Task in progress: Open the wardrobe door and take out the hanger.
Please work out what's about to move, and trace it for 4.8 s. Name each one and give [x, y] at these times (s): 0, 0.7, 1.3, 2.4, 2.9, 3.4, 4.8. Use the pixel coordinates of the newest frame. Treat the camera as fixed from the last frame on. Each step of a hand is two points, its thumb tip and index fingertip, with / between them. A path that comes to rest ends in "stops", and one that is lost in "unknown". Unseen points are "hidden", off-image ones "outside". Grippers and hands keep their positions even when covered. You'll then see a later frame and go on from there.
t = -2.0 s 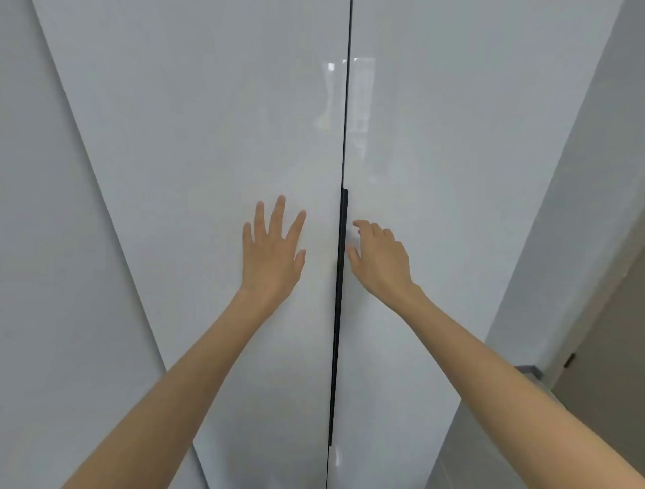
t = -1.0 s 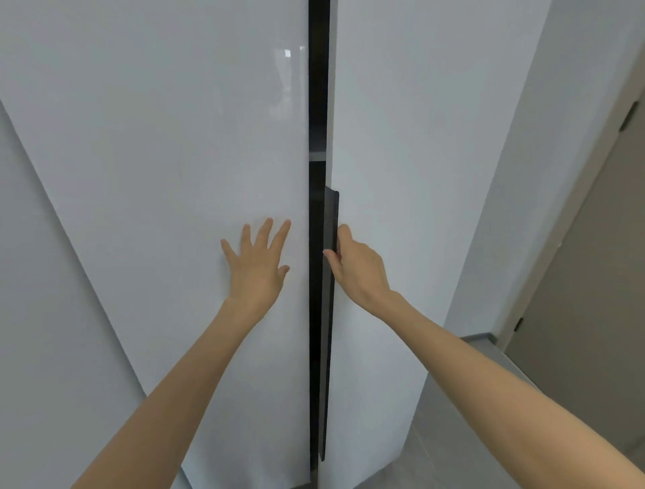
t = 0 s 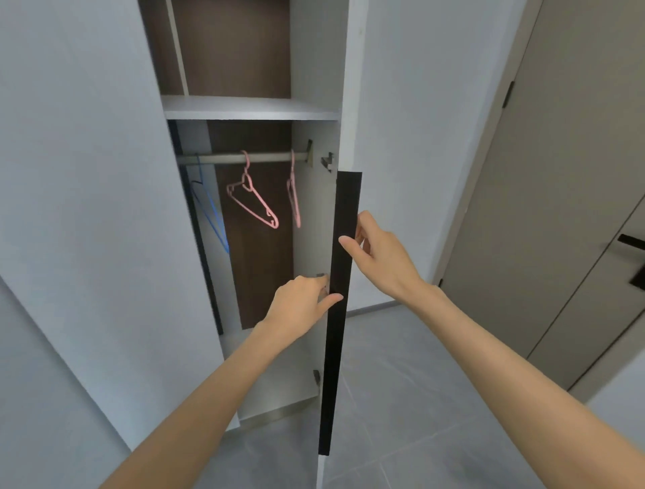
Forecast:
white wardrobe door with black handle: [343, 227] [358, 229] [342, 245] stops
plain white wardrobe door: [101, 232] [101, 232] [101, 232] [88, 190] [94, 200] [73, 238] outside
left hand: [340, 292]/[327, 283] [403, 283]/[383, 251] [260, 308]/[251, 280] [162, 253]/[127, 212] [172, 258]/[126, 223] [167, 289]/[101, 262] outside
right hand: [341, 236]/[356, 239] [424, 252]/[423, 241] [333, 297]/[329, 289] [172, 207]/[175, 194] [169, 219]/[174, 209] [140, 249]/[130, 241] outside

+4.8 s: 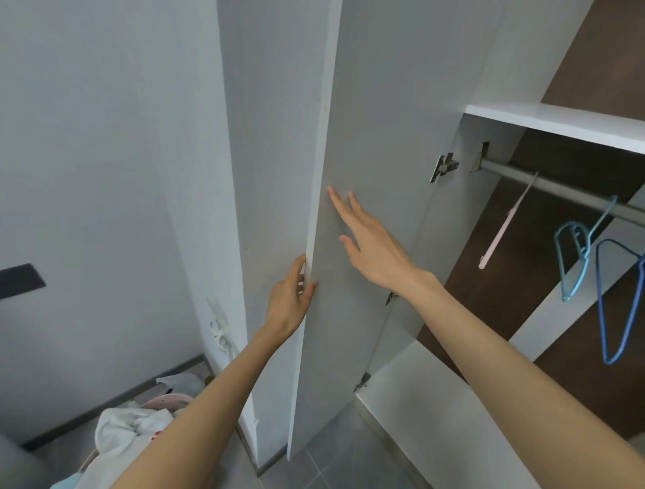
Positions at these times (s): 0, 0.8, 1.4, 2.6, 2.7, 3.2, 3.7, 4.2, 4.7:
plain white wardrobe door: [368, 222] [356, 207] stops
pale pink plastic hanger: [506, 224] [506, 224] [506, 224] [521, 207] [521, 203] [520, 219] [512, 301] [415, 364] [332, 461]
left hand: [317, 278]/[310, 255] [343, 291]/[347, 267] [503, 304]/[502, 282] [498, 216]/[503, 202] [502, 210]/[505, 197] [498, 231]/[501, 225] [488, 345]/[489, 332] [393, 415]/[409, 382] [275, 406]/[297, 364]
right hand: [345, 232]/[333, 185] [427, 258]/[416, 233] [600, 322]/[601, 302] [566, 254]/[582, 238] [564, 247]/[579, 230] [548, 237]/[555, 221] [501, 288]/[504, 280] [437, 321]/[428, 320] [343, 441]/[346, 440]

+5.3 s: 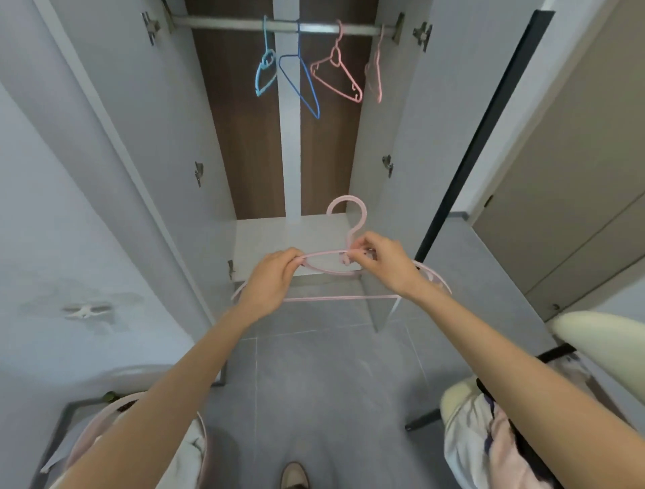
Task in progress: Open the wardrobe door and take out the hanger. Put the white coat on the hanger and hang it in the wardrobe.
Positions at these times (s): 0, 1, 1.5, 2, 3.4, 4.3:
pale pink plastic hanger: [343, 270] outside outside outside hidden hidden
left hand: [300, 258]/[304, 267] [505, 467]/[518, 471] outside outside outside outside
right hand: [348, 255]/[353, 255] outside outside outside outside outside

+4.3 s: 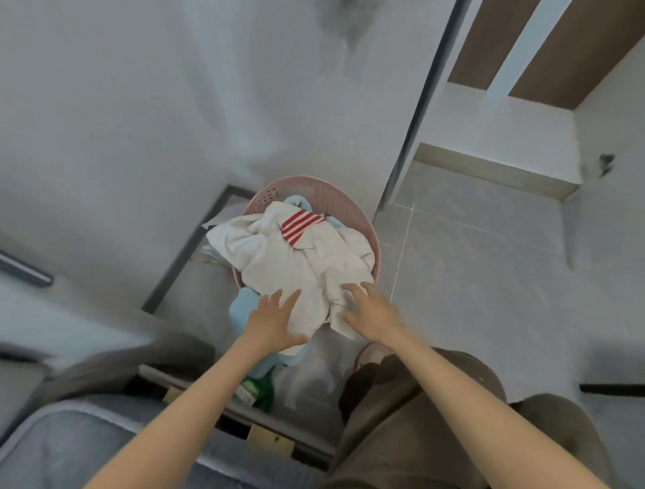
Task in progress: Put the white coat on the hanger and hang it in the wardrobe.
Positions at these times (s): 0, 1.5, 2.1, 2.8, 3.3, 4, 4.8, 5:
white hooded coat with red stripes: [297, 267] [334, 263] [459, 243] hidden hidden hidden hidden hidden
left hand: [308, 336]/[299, 287] [363, 293]/[360, 214] [512, 176]/[531, 165] unknown
right hand: [343, 312]/[343, 285] [415, 263]/[406, 254] [583, 291]/[575, 239] unknown

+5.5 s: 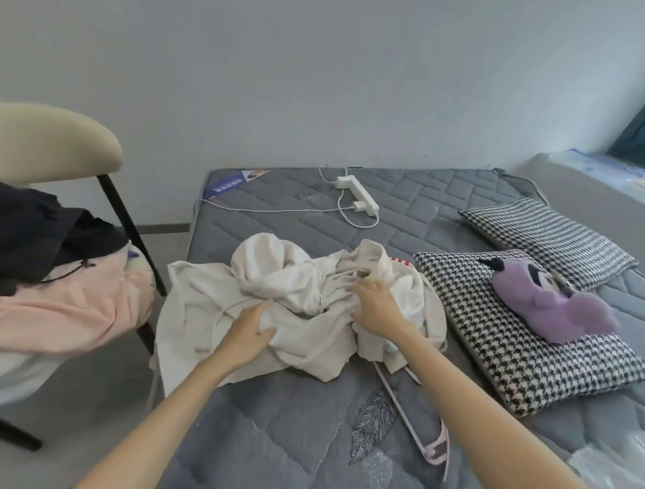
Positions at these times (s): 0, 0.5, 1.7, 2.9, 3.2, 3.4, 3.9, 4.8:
white hooded coat with red stripes: [307, 308] [300, 309] [269, 374] [285, 371] [289, 356] [290, 347] [297, 343] [292, 357]
left hand: [276, 326]/[270, 297] [243, 380]/[244, 354] [186, 448]/[172, 475] [169, 380]/[163, 368] [183, 351]/[171, 341] [192, 335]/[182, 335] [185, 327]/[181, 329] [248, 381]/[240, 371]
right hand: [356, 309]/[346, 287] [341, 385]/[335, 372] [308, 428]/[307, 405] [243, 304]/[237, 289] [257, 296]/[258, 292] [268, 242]/[271, 247] [261, 297]/[238, 275] [301, 274]/[300, 268]

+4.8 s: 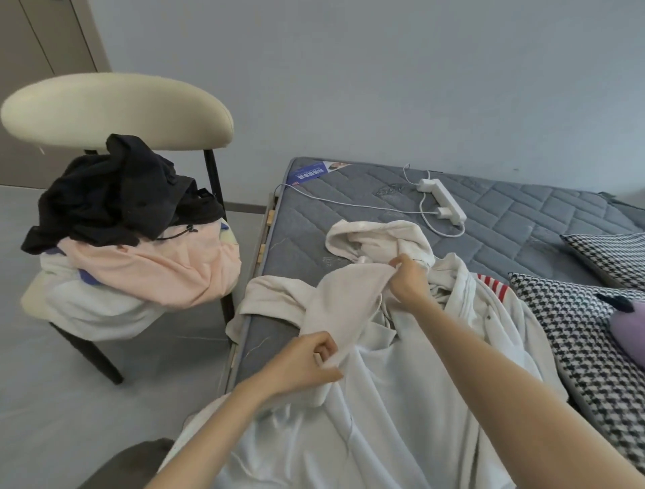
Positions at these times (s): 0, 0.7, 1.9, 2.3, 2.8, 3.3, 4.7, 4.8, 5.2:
white hooded coat with red stripes: [383, 358] [397, 391] [407, 404] [400, 405] [398, 394] [392, 378] [400, 379] [400, 376] [394, 360]
left hand: [343, 373]/[337, 360] [252, 429]/[271, 404] [311, 444]/[313, 424] [287, 476]/[284, 447] [317, 371]/[309, 355] [323, 352]/[326, 331] [317, 353]/[320, 352] [311, 347]/[315, 358] [310, 316]/[313, 326]
right hand: [394, 274]/[392, 267] [362, 364]/[365, 367] [395, 373]/[399, 390] [370, 403]/[357, 393] [367, 352]/[362, 346] [345, 331]/[355, 336] [401, 319]/[405, 306] [394, 312]/[405, 303] [408, 273]/[405, 285]

